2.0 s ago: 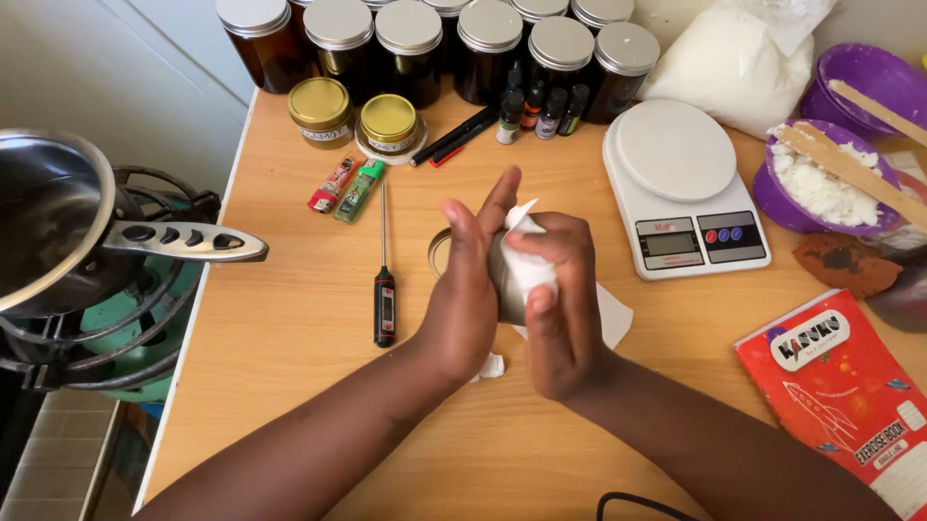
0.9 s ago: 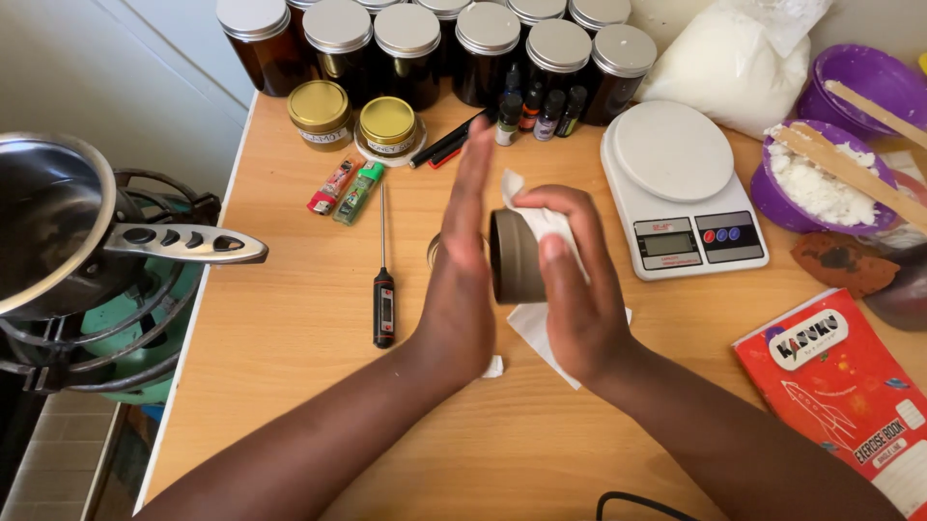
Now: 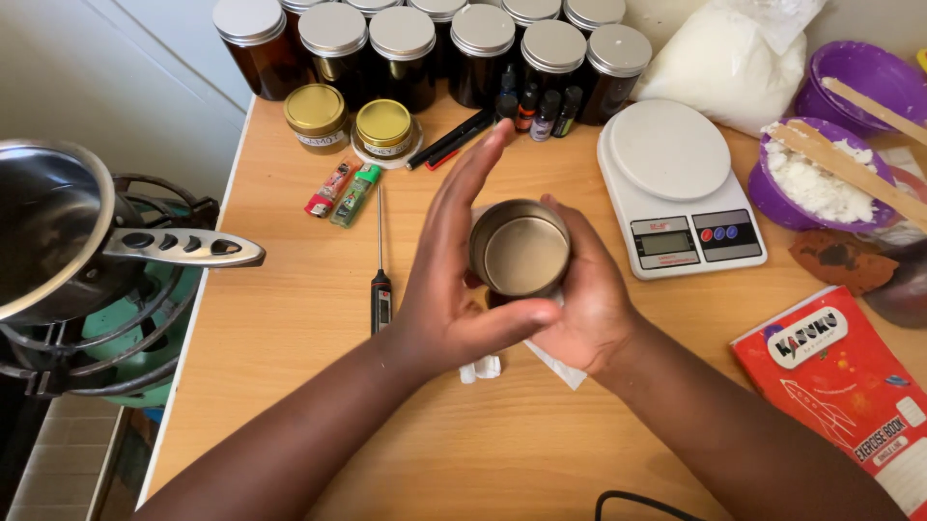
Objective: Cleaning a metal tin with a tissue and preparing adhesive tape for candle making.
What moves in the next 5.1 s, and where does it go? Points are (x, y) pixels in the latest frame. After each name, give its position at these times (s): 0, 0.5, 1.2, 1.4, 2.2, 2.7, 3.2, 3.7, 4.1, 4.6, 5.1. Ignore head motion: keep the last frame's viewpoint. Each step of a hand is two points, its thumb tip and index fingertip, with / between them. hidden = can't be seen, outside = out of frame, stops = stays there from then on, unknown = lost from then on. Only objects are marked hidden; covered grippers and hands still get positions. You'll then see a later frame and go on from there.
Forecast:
round metal tin: (520, 250) (502, 225) (510, 253) (520, 250) (530, 232) (490, 217) (516, 234) (508, 233) (501, 233) (493, 233) (501, 259)
white wiping tissue: (530, 237) (551, 218) (513, 230) (535, 230) (562, 203) (549, 208) (550, 179) (467, 202) (470, 208) (515, 201) (529, 298)
left hand: (551, 319)/(500, 139) (542, 260)/(464, 180) (540, 292)/(470, 122) (513, 262)/(533, 185) (501, 220)/(538, 179) (478, 163)/(494, 195) (500, 188)/(535, 197) (492, 203)/(506, 213) (462, 181)/(486, 180) (475, 245)/(472, 183) (461, 252)/(482, 186)
right hand: (548, 198)/(508, 222) (579, 170)/(549, 184) (546, 216)/(513, 210) (550, 198)/(565, 233) (541, 207)/(548, 240) (548, 217)/(554, 148) (542, 222)/(538, 155) (477, 261)/(488, 174) (496, 254)/(490, 173) (538, 228)/(512, 166) (510, 201)/(463, 254)

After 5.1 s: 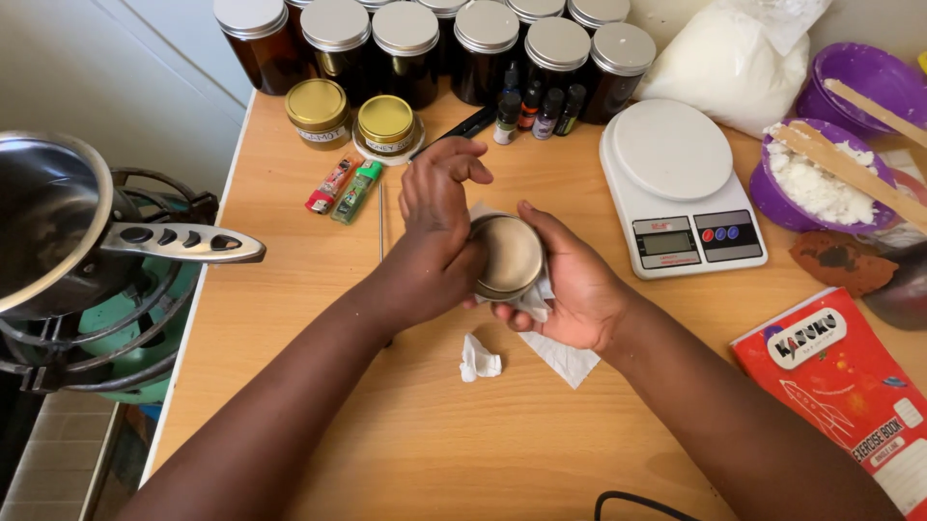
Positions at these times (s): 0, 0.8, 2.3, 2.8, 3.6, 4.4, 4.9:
round metal tin: (505, 258) (436, 202) (465, 251) (478, 249) (479, 248) (472, 221) (472, 221)
round metal tin lid: (448, 248) (448, 248) (462, 230) (475, 231) (472, 229) (485, 218) (480, 220)
white wiping tissue: (533, 297) (482, 289) (507, 236) (516, 230) (519, 226) (516, 231) (510, 230)
left hand: (465, 249)/(488, 183) (401, 203)/(379, 161) (452, 223)/(444, 213) (465, 211)/(467, 210) (462, 208)/(461, 214) (467, 162)/(472, 186) (460, 169)/(470, 197)
right hand: (516, 199)/(467, 252) (500, 284)/(478, 281) (491, 226)/(492, 221) (507, 213)/(502, 213) (521, 206)/(512, 195) (489, 245)/(508, 176) (471, 254)/(491, 182)

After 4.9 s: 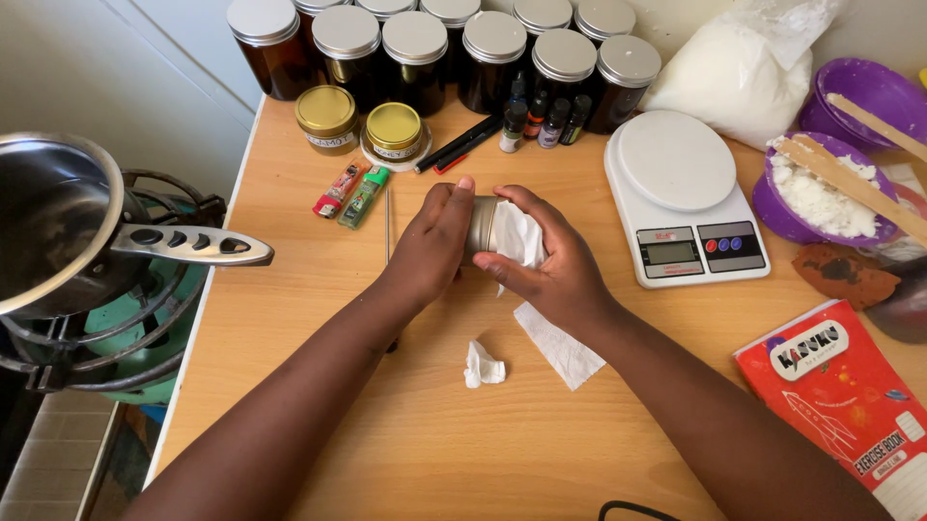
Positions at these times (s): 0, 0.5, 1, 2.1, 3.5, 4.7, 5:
round metal tin: (478, 229) (491, 234) (514, 242) (496, 251) (526, 252) (484, 244) (482, 244)
round metal tin lid: (491, 230) (510, 234) (529, 239) (519, 251) (530, 251) (482, 229) (481, 229)
white wiping tissue: (516, 239) (520, 242) (549, 234) (542, 264) (561, 217) (556, 224) (531, 227)
left hand: (467, 177)/(476, 204) (475, 191)/(484, 205) (529, 252)/(511, 209) (475, 200)/(496, 226) (552, 265)/(525, 221) (500, 279)/(465, 222) (527, 237)/(512, 226)
right hand: (476, 261)/(497, 190) (500, 239)/(507, 199) (543, 207)/(492, 206) (521, 268)/(520, 206) (552, 219)/(508, 225) (549, 196)/(566, 197) (525, 213)/(545, 190)

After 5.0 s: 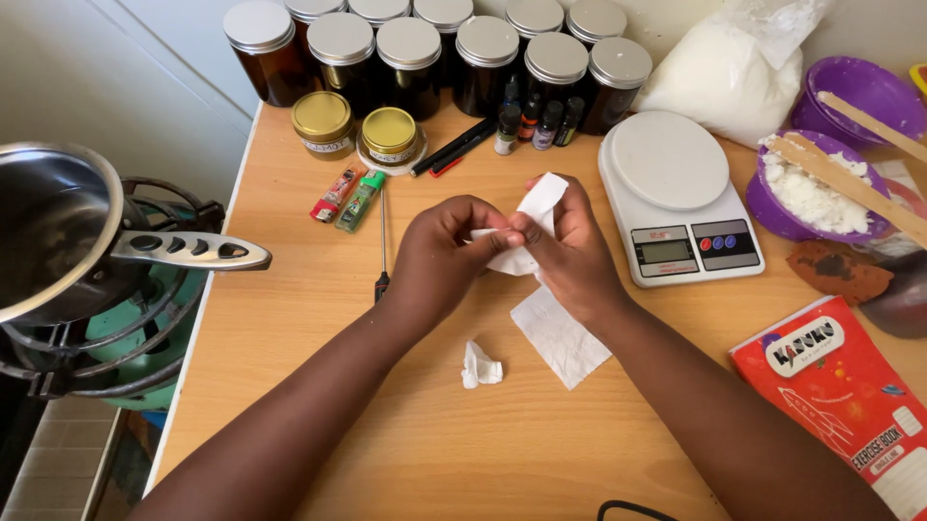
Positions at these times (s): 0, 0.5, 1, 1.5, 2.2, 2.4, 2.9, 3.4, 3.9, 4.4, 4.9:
round metal tin: (477, 246) (473, 247) (469, 247) (515, 226) (514, 237) (492, 224) (487, 240) (513, 231) (501, 238) (508, 231) (515, 225)
round metal tin lid: (476, 231) (473, 231) (469, 230) (527, 209) (517, 215) (484, 204) (486, 220) (510, 207) (501, 215) (506, 208) (510, 202)
white wiping tissue: (524, 229) (487, 251) (468, 236) (538, 216) (534, 210) (518, 232) (506, 206) (527, 255) (523, 212) (477, 224) (536, 216)
left hand: (521, 238)/(506, 228) (473, 251)/(452, 174) (480, 276)/(463, 197) (501, 271)/(493, 192) (517, 268)/(473, 190) (498, 256)/(463, 196) (483, 248)/(482, 210) (526, 264)/(488, 201) (511, 262)/(496, 205) (495, 246)/(474, 208) (509, 258)/(482, 201)
right hand: (519, 215)/(538, 192) (520, 238)/(518, 216) (480, 266)/(461, 233) (544, 199)/(518, 193) (564, 185)/(524, 201) (541, 223)/(498, 181) (506, 269)/(520, 178) (545, 184)/(494, 195) (536, 215)/(521, 187) (453, 293)/(485, 189) (569, 184)/(510, 177)

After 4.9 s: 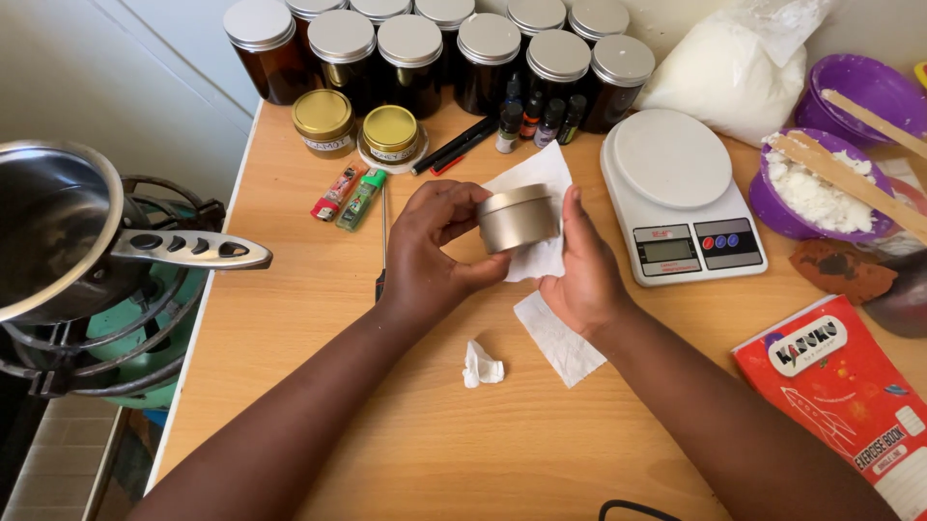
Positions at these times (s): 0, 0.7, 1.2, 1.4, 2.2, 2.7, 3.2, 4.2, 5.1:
round metal tin: (517, 223) (499, 236) (485, 239) (521, 236) (525, 234) (535, 233) (546, 232) (515, 226) (533, 226)
round metal tin lid: (513, 200) (498, 216) (512, 213) (518, 212) (523, 211) (532, 208) (542, 204) (513, 203) (531, 201)
white wiping tissue: (539, 214) (518, 203) (500, 202) (534, 196) (535, 203) (496, 216) (548, 178) (563, 214) (547, 214)
left hand: (511, 256)/(484, 199) (514, 255)/(497, 204) (520, 256)/(481, 216) (525, 264)/(505, 220) (517, 263)/(510, 209) (514, 254)/(490, 205) (532, 258)/(520, 213) (520, 258)/(507, 209) (514, 274)/(488, 223)
right hand: (572, 181)/(513, 174) (514, 235)/(527, 182) (503, 264)/(526, 179) (580, 197)/(509, 181) (560, 201)/(531, 190) (464, 307)/(519, 184) (599, 170)/(538, 177) (540, 196)/(524, 188) (497, 273)/(532, 169)

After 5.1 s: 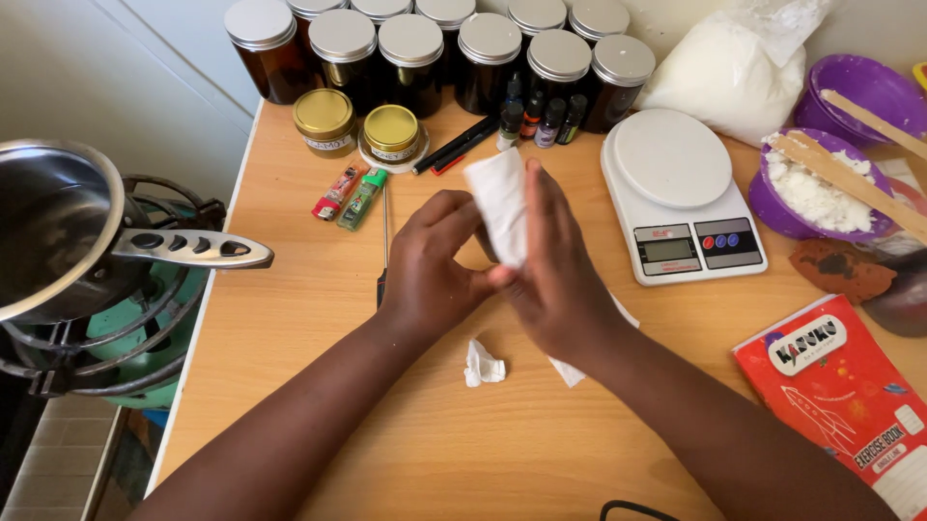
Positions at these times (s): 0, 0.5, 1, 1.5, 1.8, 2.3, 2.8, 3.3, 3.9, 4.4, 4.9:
round metal tin: (533, 227) (543, 226) (538, 224) (528, 221) (508, 207) (506, 239) (502, 224) hidden hidden (537, 228) (506, 222)
round metal tin lid: (532, 203) (542, 202) (538, 211) (523, 197) (498, 186) (505, 217) (499, 201) hidden hidden (536, 199) (508, 199)
white wiping tissue: (548, 215) (537, 215) (546, 207) (545, 267) (548, 254) (528, 212) (517, 171) (500, 208) (478, 227) (516, 196) (539, 258)
left hand: (515, 275)/(488, 224) (543, 267)/(537, 205) (547, 291)/(542, 227) (537, 309)/(509, 181) (511, 242)/(482, 171) (510, 264)/(491, 171) (520, 253)/(472, 206) (515, 258)/(473, 193) (501, 246)/(465, 194) (529, 246)/(491, 228) (538, 261)/(476, 176)
right hand: (497, 274)/(532, 170) (573, 174)/(513, 182) (562, 190)/(527, 197) (554, 177)/(509, 219) (559, 181)/(533, 197) (509, 249)/(524, 164) (527, 253)/(534, 151) (497, 280)/(515, 182) (490, 260)/(480, 192) (570, 179)/(511, 187) (535, 205)/(509, 216)

